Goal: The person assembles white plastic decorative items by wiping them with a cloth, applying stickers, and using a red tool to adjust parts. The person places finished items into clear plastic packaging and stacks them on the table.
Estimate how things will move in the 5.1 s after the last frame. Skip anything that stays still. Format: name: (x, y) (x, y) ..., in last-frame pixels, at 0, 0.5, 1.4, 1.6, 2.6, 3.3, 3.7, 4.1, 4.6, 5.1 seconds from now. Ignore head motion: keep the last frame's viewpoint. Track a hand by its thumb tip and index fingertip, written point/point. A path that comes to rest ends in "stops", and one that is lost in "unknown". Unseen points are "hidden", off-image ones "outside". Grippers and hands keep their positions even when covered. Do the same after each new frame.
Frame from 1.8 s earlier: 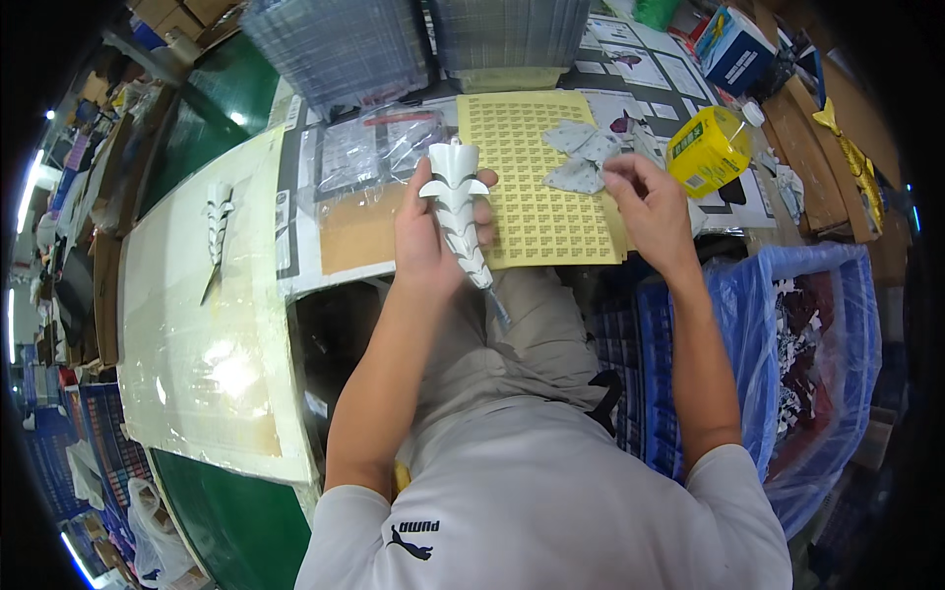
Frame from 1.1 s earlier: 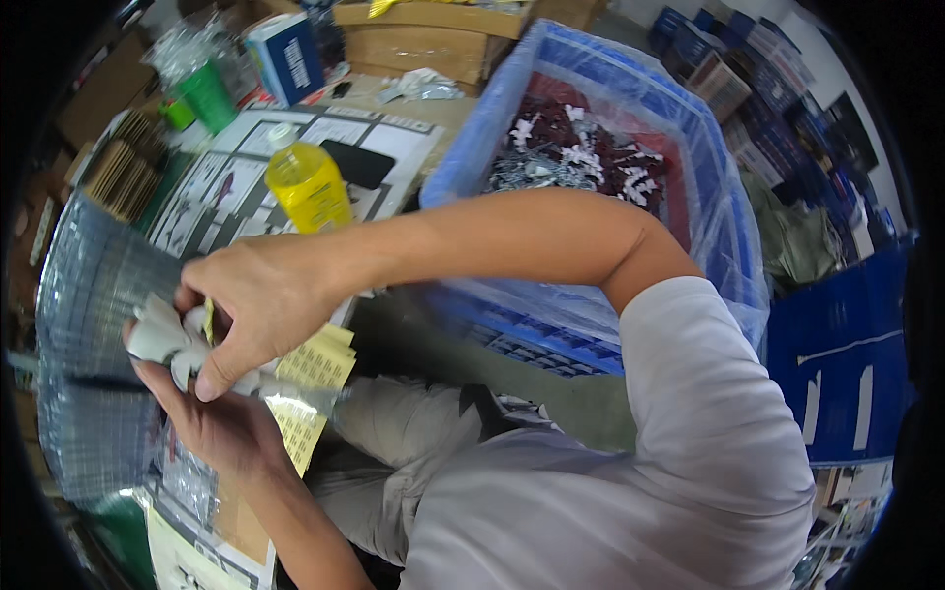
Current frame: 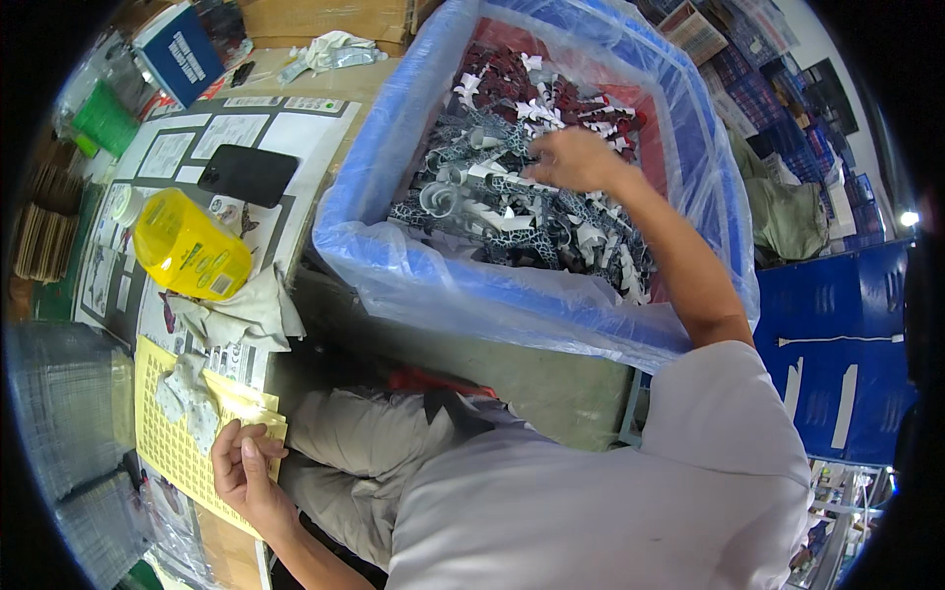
white segmented toy shark tail: (484, 195) (436, 118) (241, 531) (261, 535) (224, 542) outside stops
small grey wiping cloth: (189, 398) (189, 398) (187, 531) (240, 575) outside (300, 302) hidden hidden hidden hidden
left hand: (245, 442)/(236, 419) (312, 426)/(256, 370) (195, 545)/(180, 512) (200, 540)/(194, 513) (197, 575)/(183, 541) outside outside outside outside outside
right hand: (533, 174)/(541, 161) (479, 164)/(470, 128) (185, 526)/(174, 514) (228, 572)/(216, 564) outside (243, 247)/(258, 279) (322, 209)/(317, 184) (192, 375)/(175, 364) (196, 442)/(177, 429) (194, 464)/(174, 447)

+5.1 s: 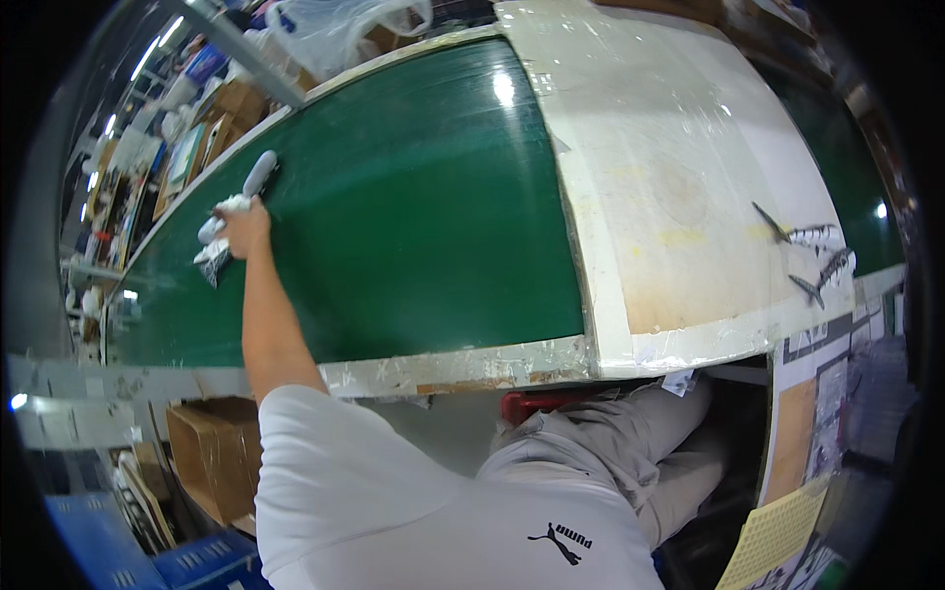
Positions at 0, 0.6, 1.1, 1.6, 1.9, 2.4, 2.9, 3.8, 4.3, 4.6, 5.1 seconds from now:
white segmented toy shark tail: hidden hidden (804, 537) (794, 518) (761, 535) (743, 540) (757, 494) (766, 486) (760, 497) (742, 498) (749, 479)
small grey wiping cloth: hidden hidden (820, 568) (796, 550) (738, 567) (725, 568) (741, 533) (780, 555) (796, 523) (775, 514) (794, 517)
white toy shark head and body: (258, 176) (339, 107) (692, 180) stops
small white plastic toy part: (233, 206) (326, 129) (367, 117) (427, 99) (427, 99) (427, 99) (452, 64) (679, 162) stops
dark patterned toy shark shell pieces: (213, 255) (213, 255) (213, 255) (274, 218) (287, 206) (708, 180) (736, 202) stops
left hand: (254, 196)/(209, 210) (344, 131)/(318, 106) (431, 128)/(430, 89) (281, 231)/(286, 197) (292, 202)/(298, 187) (658, 131)/(651, 100) (468, 53)/(453, 40) (779, 496)/(792, 461) (788, 498)/(790, 469) (784, 484)/(781, 475) (783, 464)/(779, 467)
right hand: (781, 529)/(791, 535) (753, 568)/(759, 576) (790, 538)/(801, 546) (785, 545)/(798, 541) (761, 570)/(774, 553) (750, 570)/(768, 548) (767, 511)/(761, 490) (806, 553)/(813, 529) (820, 524)/(812, 509) (797, 507)/(795, 499) (821, 514)/(811, 501)

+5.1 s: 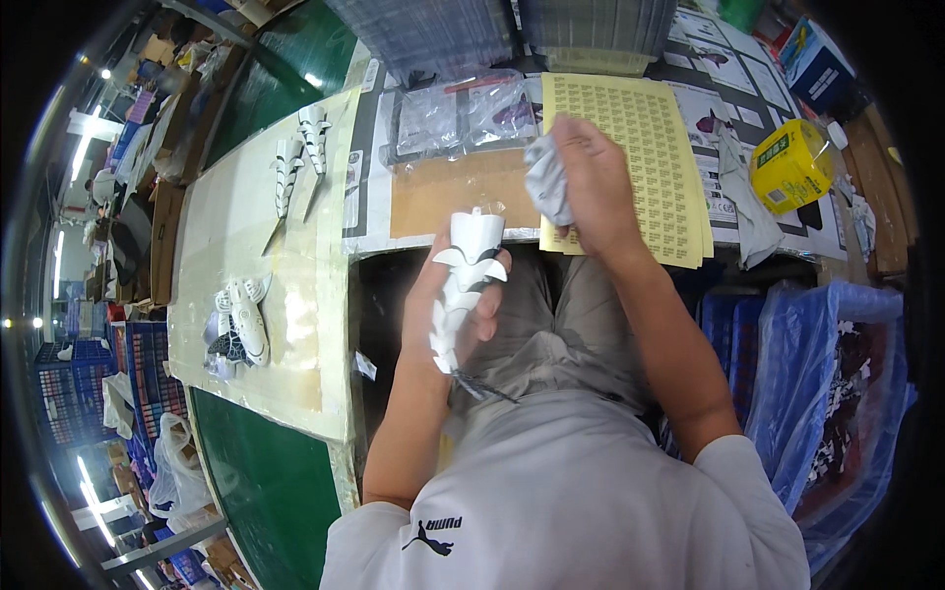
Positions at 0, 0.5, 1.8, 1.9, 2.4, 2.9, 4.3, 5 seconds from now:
white segmented toy shark tail: (464, 288) (457, 290) (448, 287) (442, 281) (441, 278) (442, 269) (420, 227) (463, 246)
small grey wiping cloth: (548, 177) (503, 237) (485, 245) (483, 249) (506, 218) (512, 217) (420, 253) (585, 152)
left hand: (439, 245)/(475, 222) (428, 255)/(466, 232) (424, 252)/(449, 210) (419, 253)/(451, 209) (416, 247)/(436, 205) (404, 230)/(428, 192) (370, 209)/(385, 179) (409, 204)/(473, 187)
right hand: (543, 122)/(529, 145) (471, 201)/(466, 214) (465, 220)/(473, 226) (465, 222)/(470, 225) (508, 162)/(488, 184) (507, 183)/(505, 172) (432, 262)/(440, 249) (641, 163)/(642, 143)

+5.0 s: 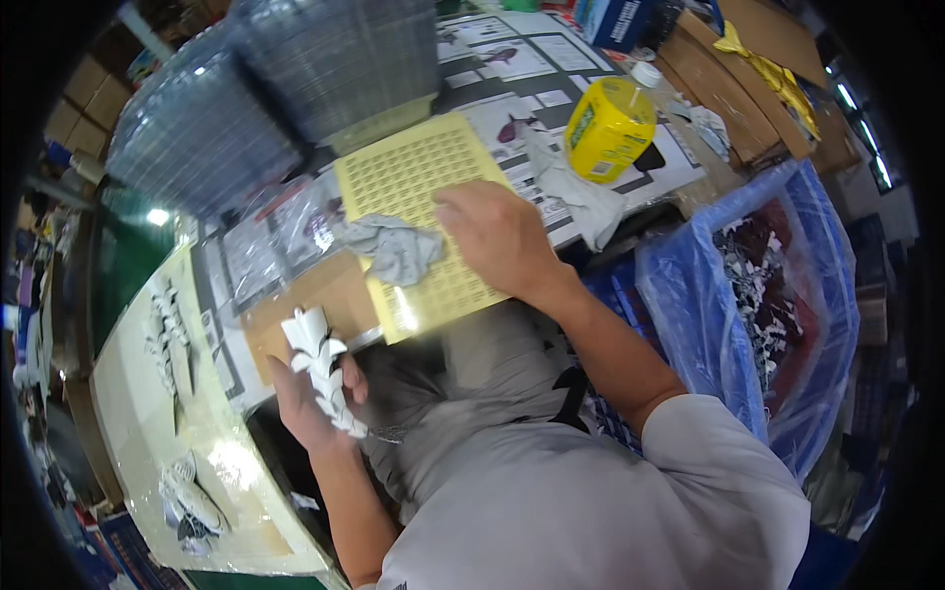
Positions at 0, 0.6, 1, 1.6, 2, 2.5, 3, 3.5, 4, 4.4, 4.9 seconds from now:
white segmented toy shark tail: (323, 372) (432, 286) (464, 263) (468, 290) (463, 303) (453, 302) (442, 331) (389, 342) (387, 369) (370, 381) (163, 368)
small grey wiping cloth: (393, 246) (393, 246) (393, 246) (393, 246) (393, 246) (393, 246) (393, 246) (375, 242) (354, 305) (343, 337) (438, 197)
large off-white rag: (576, 192) (526, 152) (533, 195) (509, 243) (496, 252) (506, 229) (524, 160) (543, 178) stops
left hand: (261, 358)/(309, 313) (394, 235)/(443, 213) (427, 212)/(474, 196) (443, 226)/(478, 218) (442, 244)/(479, 246) (411, 249)/(463, 239) (395, 274)/(444, 257) (350, 305)/(390, 285) (344, 310)/(371, 290) (330, 325)/(345, 291) (165, 342)/(144, 316)
right hand: (447, 216)/(442, 194) (523, 156)/(531, 141) (549, 183)/(540, 174) (485, 238)/(483, 225) (480, 251)/(479, 246) (506, 215)/(497, 224) (514, 98)/(519, 98) (387, 247)/(386, 219) (352, 298)/(348, 278) (354, 302)/(350, 282) (427, 179)/(428, 169)

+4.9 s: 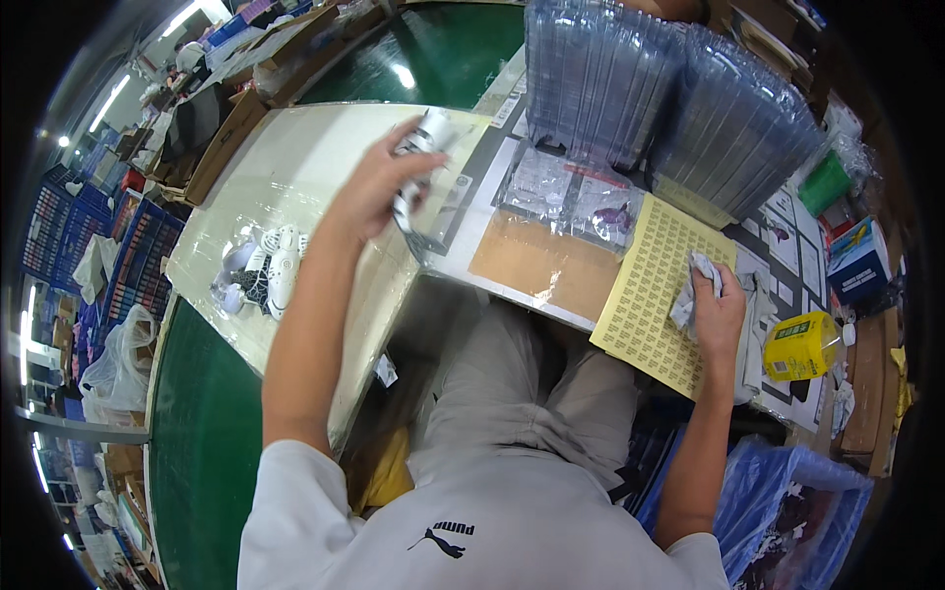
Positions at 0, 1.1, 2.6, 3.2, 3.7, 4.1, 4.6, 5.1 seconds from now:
white segmented toy shark tail: (415, 170) hidden (381, 162) stops
white segmented toy shark tail: hidden hidden (660, 327) (631, 326) (620, 339) (610, 341) (602, 342) (602, 348)
small grey wiping cloth: (695, 288) (703, 300) (703, 300) (721, 284) (720, 295) (692, 314) (697, 310) (666, 336)
left hand: (444, 159)/(425, 123) (394, 142)/(390, 117) (659, 270)/(688, 275) (630, 264)/(662, 301) (628, 277)/(655, 315) (620, 295)/(649, 318) (616, 301)/(641, 306) (620, 305)/(647, 311)
right hand: (696, 269)/(697, 263) (773, 587)/(769, 588) (779, 368)/(778, 355) (717, 288)/(722, 275) (716, 302)/(718, 286) (673, 316)/(675, 299) (710, 287)/(707, 282) (665, 329)/(660, 312)

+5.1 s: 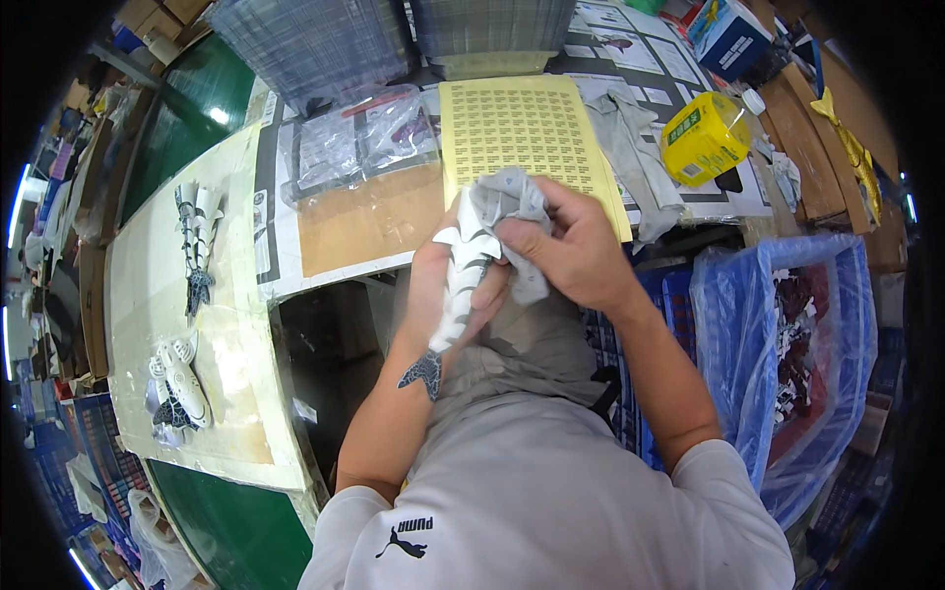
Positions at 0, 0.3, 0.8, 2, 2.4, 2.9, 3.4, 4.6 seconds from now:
white segmented toy shark tail: (465, 268) (472, 268) (475, 266) (482, 273) (481, 275) (474, 278) (370, 244) (346, 271)
small grey wiping cloth: (515, 218) (525, 190) (551, 186) (529, 218) (527, 220) (518, 218) stops
red hand tool: (375, 102) (375, 102) (375, 102) (375, 102) (375, 102) (375, 102) (375, 102) (409, 87)
left hand: (457, 213)/(489, 201) (449, 209)/(494, 208) (440, 198)/(499, 215) (462, 211)/(496, 209) (458, 212)/(492, 216) (445, 218)/(480, 223) (320, 207)/(358, 195) (297, 239)/(348, 232)
right hand: (511, 210)/(499, 195) (504, 200)/(507, 207) (547, 186)/(525, 183) (507, 234)/(501, 225) (505, 237)/(494, 227) (496, 211)/(493, 205) (415, 96)/(418, 78) (434, 95)/(441, 87)

